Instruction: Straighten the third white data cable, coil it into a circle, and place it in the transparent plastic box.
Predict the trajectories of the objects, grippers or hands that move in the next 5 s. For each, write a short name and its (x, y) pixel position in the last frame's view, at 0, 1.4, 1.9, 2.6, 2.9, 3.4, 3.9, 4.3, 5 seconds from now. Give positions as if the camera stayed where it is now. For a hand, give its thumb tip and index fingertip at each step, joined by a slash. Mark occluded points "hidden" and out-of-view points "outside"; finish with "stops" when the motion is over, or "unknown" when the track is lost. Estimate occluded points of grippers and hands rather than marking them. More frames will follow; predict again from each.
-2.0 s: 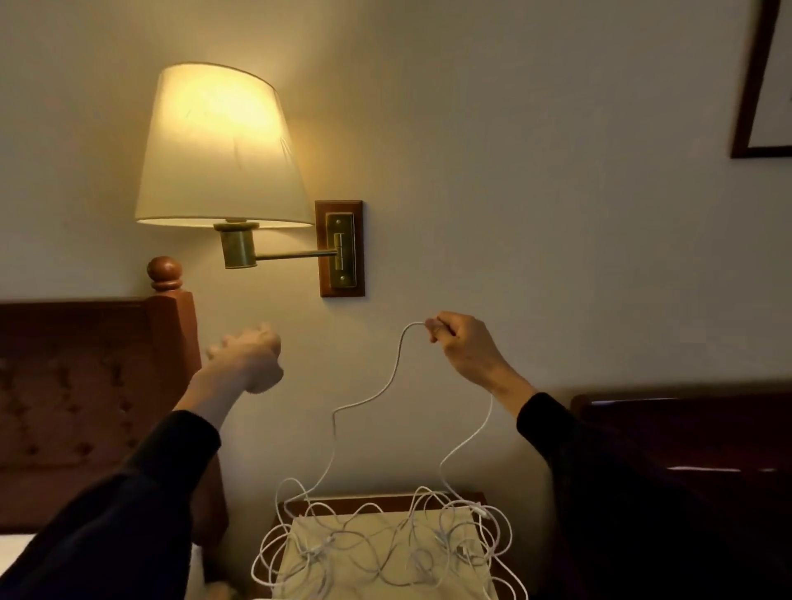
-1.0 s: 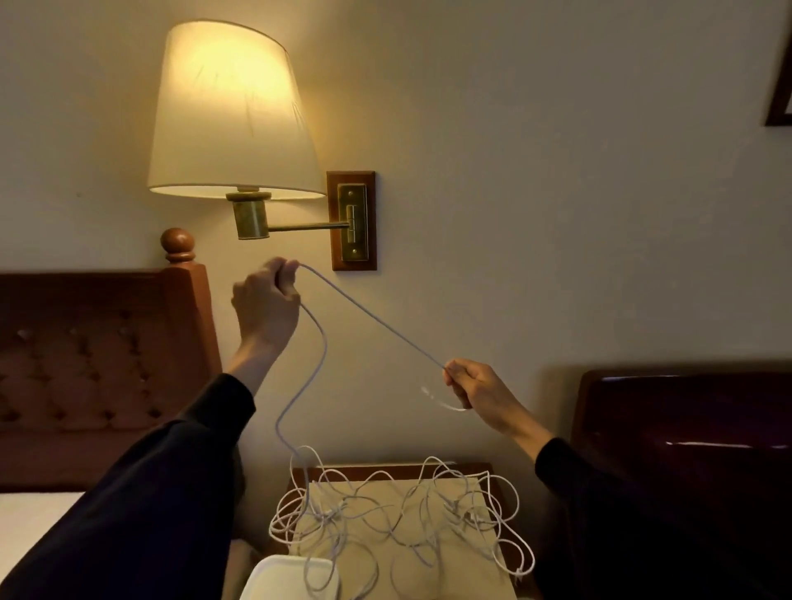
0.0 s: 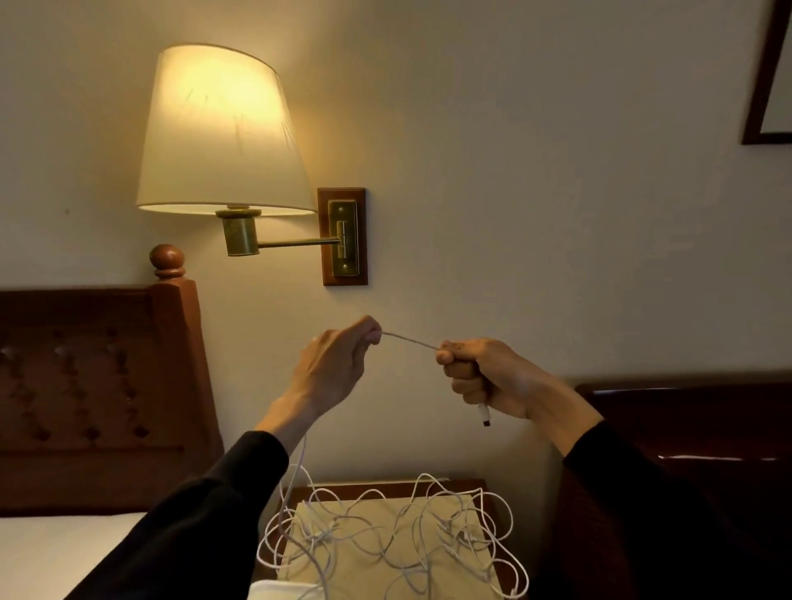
white data cable: (386, 334) (420, 307) (446, 323) (429, 327) (431, 321) (460, 283) (452, 321) (440, 331) (462, 299)
left hand: (369, 331)/(377, 335) (400, 307)/(395, 333) (389, 387)/(391, 403) (416, 303)/(418, 311) (418, 290)/(415, 307) (401, 362)/(394, 389) (437, 326)/(429, 341) (420, 294)/(416, 307) (423, 379)/(412, 404)
right hand: (448, 340)/(450, 358) (452, 289)/(449, 309) (485, 277)/(484, 289) (438, 301)/(424, 337) (449, 286)/(442, 313) (500, 244)/(498, 260) (444, 287)/(438, 316) (443, 295)/(431, 328) (476, 263)/(465, 279)

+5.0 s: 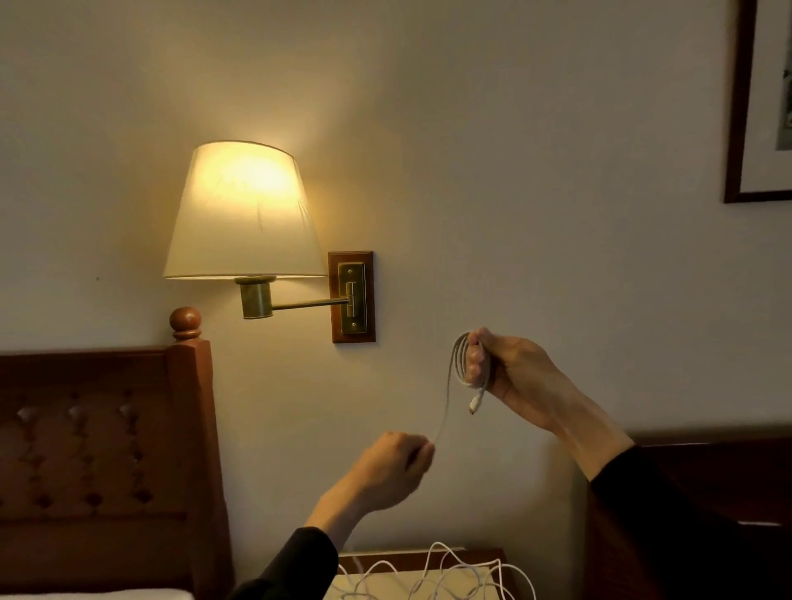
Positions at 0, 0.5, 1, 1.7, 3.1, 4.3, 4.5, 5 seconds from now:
white data cable: (467, 361) (454, 388) (442, 398) (450, 385) (447, 372) (420, 404) (417, 410) (405, 403)
left hand: (432, 442)/(421, 468) (442, 391)/(432, 402) (409, 363)/(401, 378) (431, 463)/(413, 485) (419, 491)/(405, 515) (382, 423)/(393, 424) (376, 400)/(383, 401) (391, 381)/(412, 397)
right hand: (478, 328)/(468, 344) (443, 367)/(440, 393) (447, 368)/(440, 392) (440, 355)/(428, 372) (443, 341)/(431, 359) (444, 383)/(435, 392) (438, 390)/(430, 396) (430, 379)/(417, 390)

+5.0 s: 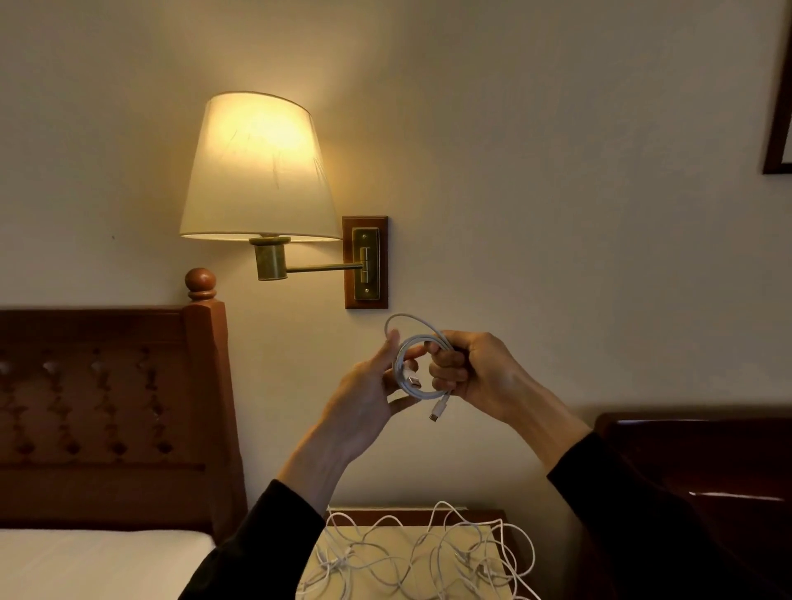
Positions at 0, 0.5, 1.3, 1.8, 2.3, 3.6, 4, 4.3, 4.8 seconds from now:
white data cable: (421, 365) (425, 351) (423, 384) (403, 368) (401, 375) (403, 382) (397, 362) (410, 364) (414, 376)
left hand: (407, 342)/(427, 359) (418, 373)/(404, 410) (407, 338)/(423, 380) (387, 334)/(396, 378) (385, 342)/(388, 386) (385, 349)/(382, 382) (371, 334)/(382, 369) (381, 336)/(391, 379) (388, 346)/(393, 390)
right hand: (446, 343)/(433, 351) (447, 326)/(437, 337) (430, 348)/(428, 368) (426, 342)/(410, 356) (426, 371)/(424, 371) (424, 394)/(431, 370) (403, 427)/(396, 390) (449, 378)/(441, 372) (440, 381)/(413, 381)

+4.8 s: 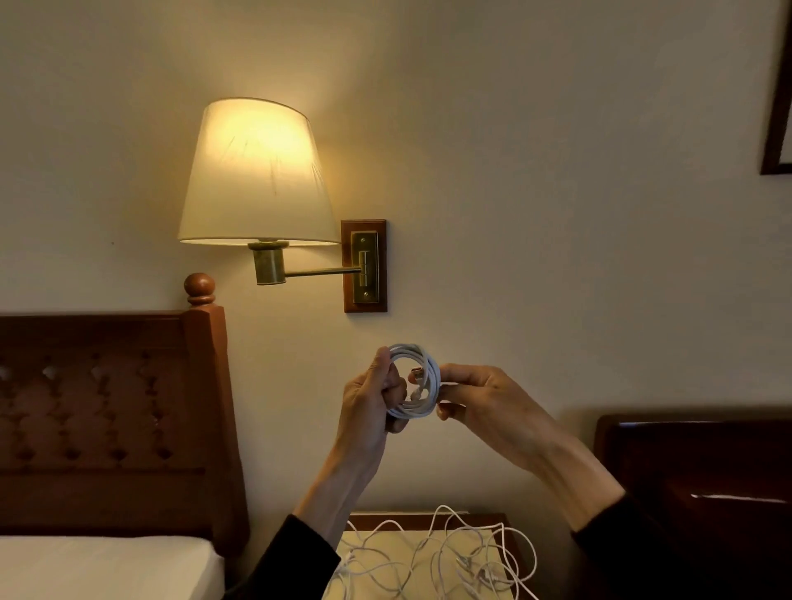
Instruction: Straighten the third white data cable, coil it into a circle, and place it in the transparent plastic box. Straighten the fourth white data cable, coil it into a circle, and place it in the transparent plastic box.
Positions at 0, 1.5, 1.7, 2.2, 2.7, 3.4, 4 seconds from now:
white data cable: (412, 380) (428, 438) (441, 575) outside outside outside outside
left hand: (386, 350)/(391, 394) (429, 450)/(426, 440) (447, 597)/(442, 580) outside outside outside (416, 598)/outside
right hand: (438, 385)/(411, 385) (446, 439)/(445, 419) (459, 580)/(457, 551) outside outside outside (472, 586)/(459, 556)

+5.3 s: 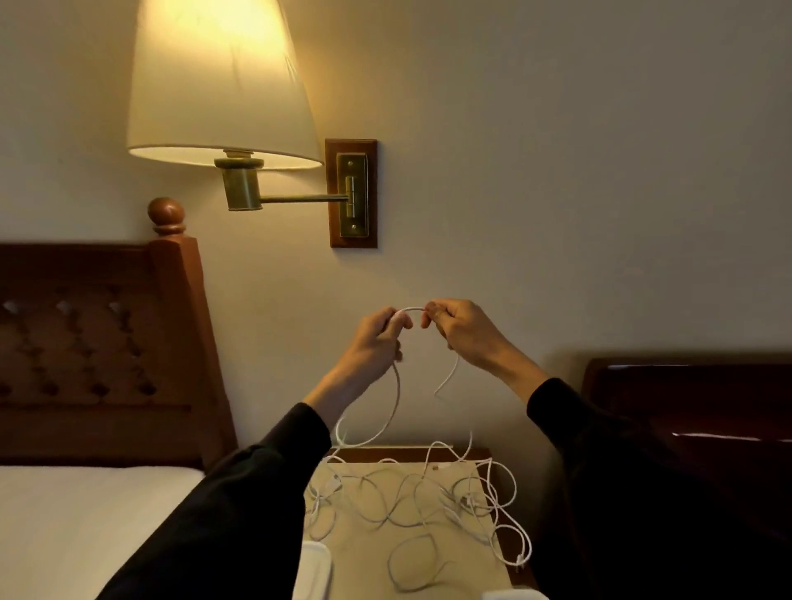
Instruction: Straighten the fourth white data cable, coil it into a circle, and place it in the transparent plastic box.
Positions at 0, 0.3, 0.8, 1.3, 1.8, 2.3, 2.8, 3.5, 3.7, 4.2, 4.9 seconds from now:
white data cable: (410, 310) (422, 304) (352, 289) (435, 310) (396, 303) (409, 322) (398, 278) (379, 240) (376, 220) (417, 261) (377, 245)
left hand: (401, 317)/(413, 329) (406, 290)/(420, 304) (268, 268)/(287, 276) (430, 313)/(432, 327) (379, 301)/(373, 312) (375, 315)/(363, 322) (423, 176)/(436, 181) (378, 252)/(391, 262) (306, 184)/(325, 180) (328, 351)/(329, 350) (311, 166)/(331, 192)
right hand: (429, 301)/(423, 328) (445, 317)/(434, 346) (480, 349)/(484, 381) (440, 290)/(456, 325) (463, 310)/(468, 343) (507, 322)/(501, 341) (350, 333)/(382, 298) (387, 222)/(383, 239) (430, 246)/(432, 283) (482, 228)/(481, 258) (445, 336)/(444, 363)

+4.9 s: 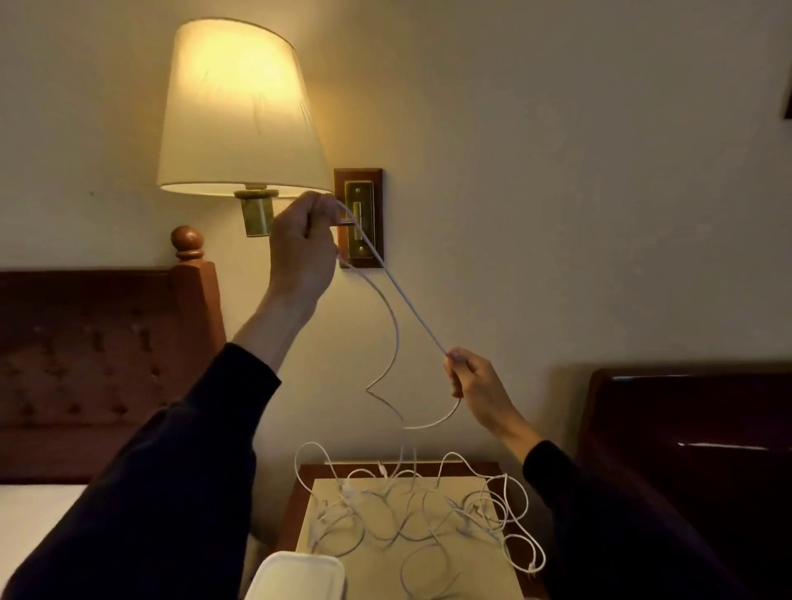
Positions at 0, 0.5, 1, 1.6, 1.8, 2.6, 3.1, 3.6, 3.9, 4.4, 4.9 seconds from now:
white data cable: (384, 267) (405, 327) (387, 289) (392, 336) (410, 342) (454, 329) (470, 338) (454, 327) (475, 307) (482, 335) (469, 323)
left hand: (325, 200)/(344, 222) (372, 335)/(368, 303) (341, 270)/(356, 286) (340, 398)/(343, 389) (419, 404)/(370, 356) (406, 390)/(408, 411) (455, 319)/(453, 328) (419, 321)/(418, 347) (399, 368)/(400, 393) (472, 347)/(458, 356) (432, 292)/(429, 314)
right hand: (449, 349)/(448, 375) (437, 290)/(438, 316) (457, 333)/(458, 363) (488, 297)/(487, 315) (472, 297)/(459, 300) (536, 264)/(532, 279) (467, 302)/(448, 331) (483, 299)/(486, 316) (516, 282)/(518, 293) (465, 299)/(457, 326) (492, 288)/(486, 310)

